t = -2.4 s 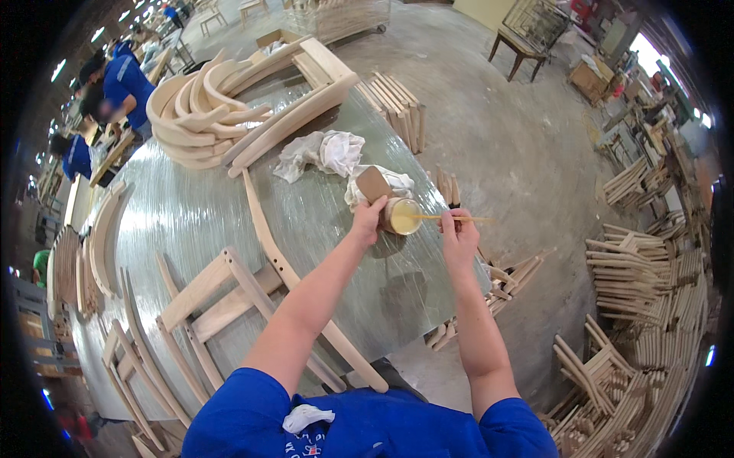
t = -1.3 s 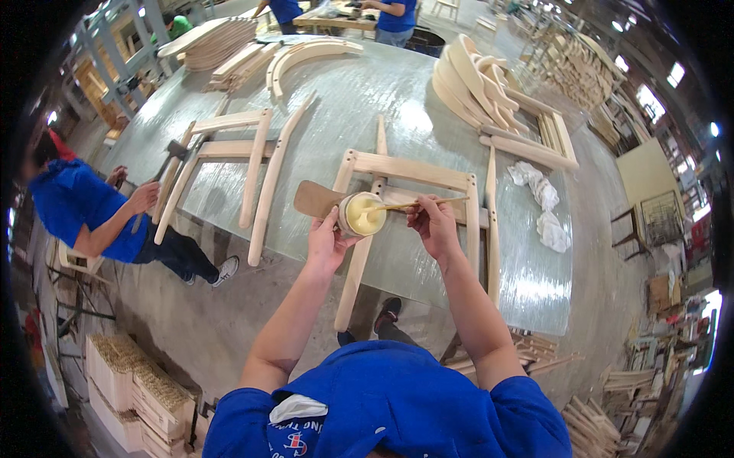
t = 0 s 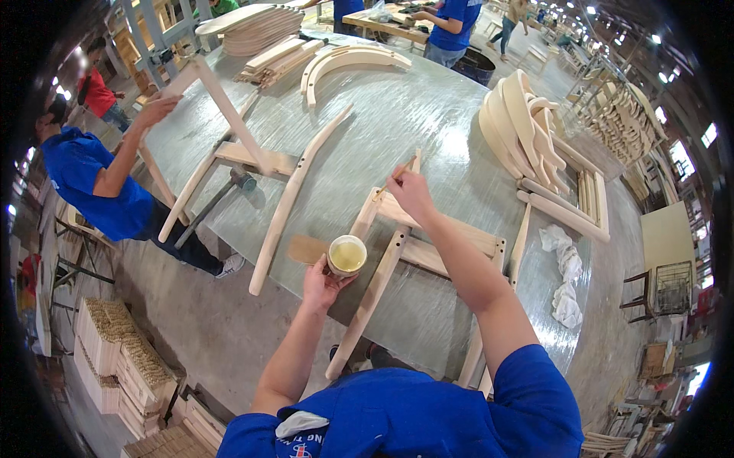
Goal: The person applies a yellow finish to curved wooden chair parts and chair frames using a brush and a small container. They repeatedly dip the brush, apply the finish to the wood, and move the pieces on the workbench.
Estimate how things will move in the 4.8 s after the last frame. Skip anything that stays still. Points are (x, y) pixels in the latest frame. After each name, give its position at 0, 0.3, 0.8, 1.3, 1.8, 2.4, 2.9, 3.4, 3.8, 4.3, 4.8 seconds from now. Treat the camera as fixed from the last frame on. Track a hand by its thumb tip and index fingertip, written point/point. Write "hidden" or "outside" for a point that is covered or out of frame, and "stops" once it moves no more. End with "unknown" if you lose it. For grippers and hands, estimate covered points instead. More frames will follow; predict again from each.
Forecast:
small cup of yellow finish with cardboard tab: (346, 255) (342, 259) (343, 262) (349, 260) (346, 255) (366, 244) (385, 239) (352, 262) stops
thin wooden brush: (405, 167) (390, 167) (376, 168) (383, 169) (409, 168) (423, 245) (430, 245) (425, 225) (423, 216) (410, 215) (431, 223)
left hand: (324, 255)/(334, 253) (323, 257)/(329, 253) (323, 258)/(328, 255) (326, 257)/(329, 254) (324, 254)/(326, 247) (340, 240)/(340, 231) (360, 237)/(360, 231) (329, 261)/(333, 256) (327, 264)/(337, 259) stops
right hand: (387, 177)/(392, 180) (381, 175)/(387, 176) (373, 175)/(378, 175) (374, 176)/(380, 177) (391, 178)/(395, 183) (427, 240)/(425, 243) (439, 239)/(436, 244) (415, 229)/(420, 231) (415, 218)/(420, 221) (404, 219)/(408, 221) (420, 225)/(424, 227)

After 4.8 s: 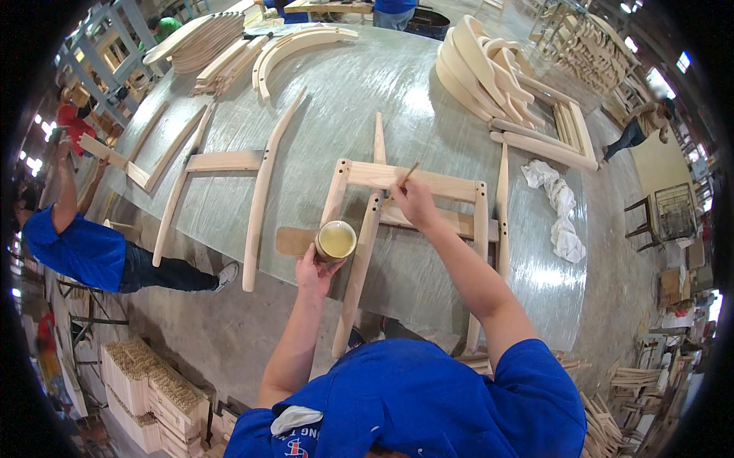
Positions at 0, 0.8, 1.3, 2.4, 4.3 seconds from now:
small cup of yellow finish with cardboard tab: (336, 240) (333, 255) (329, 257) (335, 255) (469, 187)
thin wooden brush: (404, 181) (408, 233) (401, 202) (387, 183) (518, 182)
left hand: (311, 245)/(323, 239) (312, 256)/(321, 251) (307, 261)/(319, 255) (309, 260)/(319, 255) (449, 184)/(448, 181)
right hand: (393, 185)/(398, 187) (413, 229)/(409, 229) (399, 199)/(399, 201) (380, 186)/(385, 189) (521, 175)/(518, 179)

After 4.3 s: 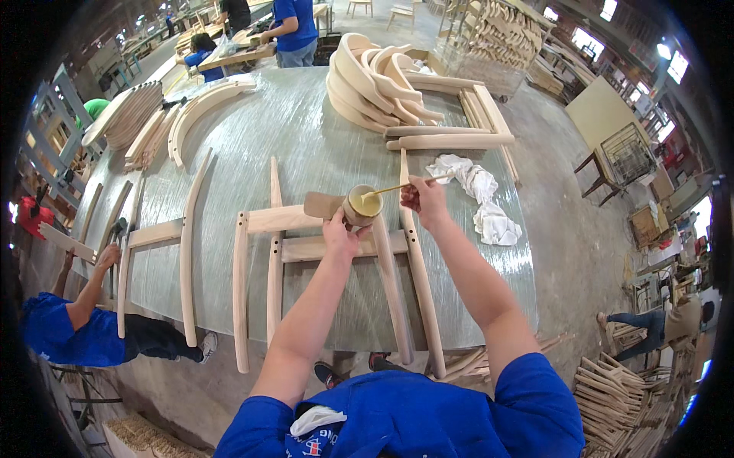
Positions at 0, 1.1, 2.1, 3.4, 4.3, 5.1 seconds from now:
small cup of yellow finish with cardboard tab: (364, 205) (332, 250) (331, 288) (344, 252) (405, 232) (348, 269)
thin wooden brush: (407, 185) (401, 176) (380, 175) (423, 200) (457, 233) (436, 221)
left hand: (340, 208)/(342, 205) (313, 254)/(319, 250) (309, 291)/(319, 286) (315, 254)/(313, 245) (379, 229)/(377, 222) (323, 270)/(328, 264)
right hand: (408, 177)/(408, 182) (396, 172)/(401, 179) (375, 178)/(381, 177) (401, 193)/(406, 203) (448, 228)/(447, 232) (422, 225)/(427, 223)

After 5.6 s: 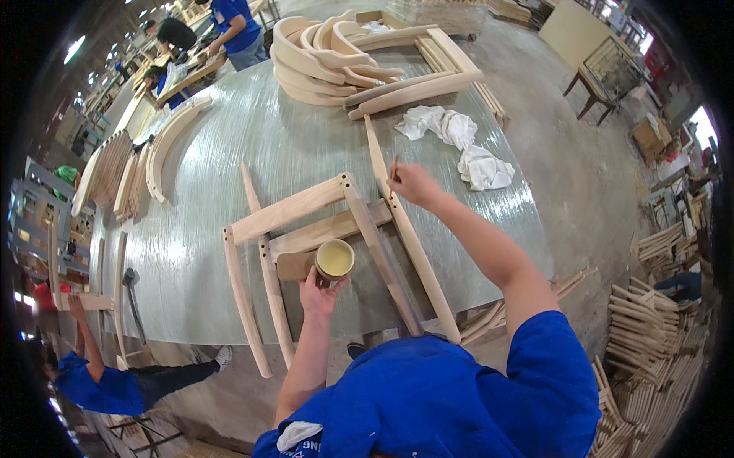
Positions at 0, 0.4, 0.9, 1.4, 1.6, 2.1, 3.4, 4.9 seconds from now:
small cup of yellow finish with cardboard tab: (334, 261) (332, 262) (334, 265) (364, 229) (443, 204) (495, 196) stops
thin wooden brush: (393, 175) (390, 172) (396, 179) (453, 203) (512, 219) stops
H-shaped wooden chair back frame: (325, 231) (325, 231) (325, 231) (325, 231) (325, 231) (325, 231) (157, 283) (166, 270)
left hand: (312, 268)/(313, 261) (307, 272)/(315, 262) (313, 271)/(312, 262) (339, 234)/(343, 225) (415, 196)/(417, 194) (452, 189)/(453, 188) (190, 315)/(171, 310) (328, 55)/(290, 55)
right hand: (388, 181)/(394, 178) (386, 176)/(389, 174) (388, 185)/(393, 182) (446, 203)/(449, 203) (514, 226)/(512, 225) (520, 228)/(513, 224) (227, 323)/(221, 305) (408, 274)/(407, 269)

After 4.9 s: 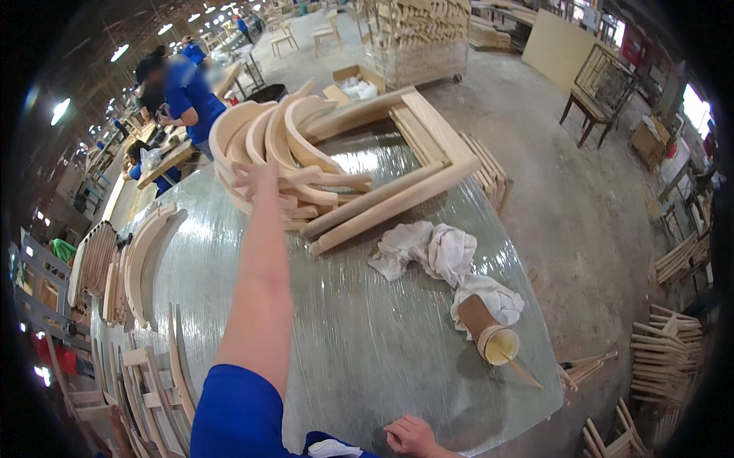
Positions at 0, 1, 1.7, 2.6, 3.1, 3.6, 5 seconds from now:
curved wooden backrest: hidden (216, 373) (280, 416) (287, 410) (301, 415) stops
curved wooden backrest: hidden (320, 413) (282, 378) (299, 380) stops
curved wooden backrest: hidden (217, 193) (217, 193) (187, 202) (228, 257) (303, 343) (303, 343)
left hand: (279, 159)/(235, 165) (282, 437)/(280, 410) (191, 406)/(200, 380) (217, 254)/(228, 242) (292, 440)/(312, 434) (257, 196)/(250, 179) (222, 190)/(220, 189)
right hand: (392, 435)/(391, 431) (277, 403)/(280, 390) (370, 426)/(362, 392) (350, 420)/(351, 389) (273, 310)/(281, 270) (349, 339)/(352, 325) (248, 196)/(259, 185)

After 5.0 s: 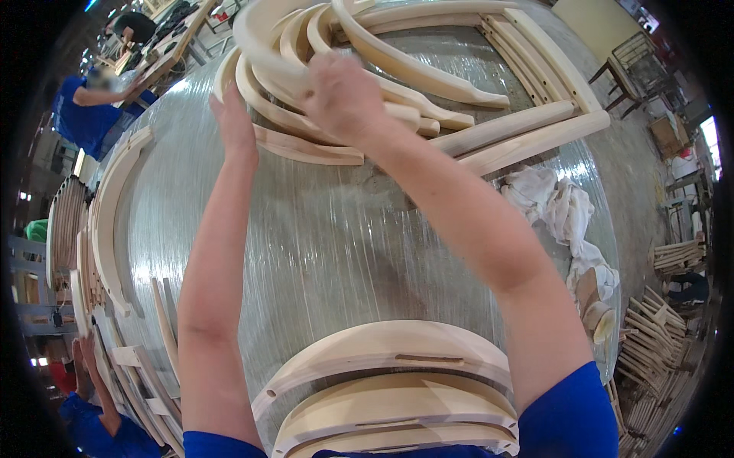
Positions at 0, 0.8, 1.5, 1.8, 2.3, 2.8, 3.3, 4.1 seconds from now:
small cup of yellow finish with cardboard tab: (599, 322) (599, 322) (599, 322) (599, 322) (599, 322) (599, 322) (606, 324) outside
thin wooden brush: (603, 345) (603, 345) (603, 345) (603, 345) (603, 345) (606, 331) (644, 328) hidden
curved wooden backrest: (396, 60) (380, 45) (592, 181) (401, 340) (496, 397) stops
curved wooden backrest: (266, 52) (277, 88) (268, 88) stops
left hand: (232, 88)/(226, 91) (278, 72)/(232, 68) (173, 217)/(127, 162) (291, 340)/(277, 310) (356, 404)/(332, 383) (571, 274)/(553, 255) (587, 292)/(577, 287) outside
right hand: (293, 92)/(314, 74) (425, 84)/(441, 71) (641, 234)/(606, 256) (510, 324)/(513, 308) (591, 345)/(576, 341) (610, 322)/(603, 323) (642, 314)/(638, 318) unknown

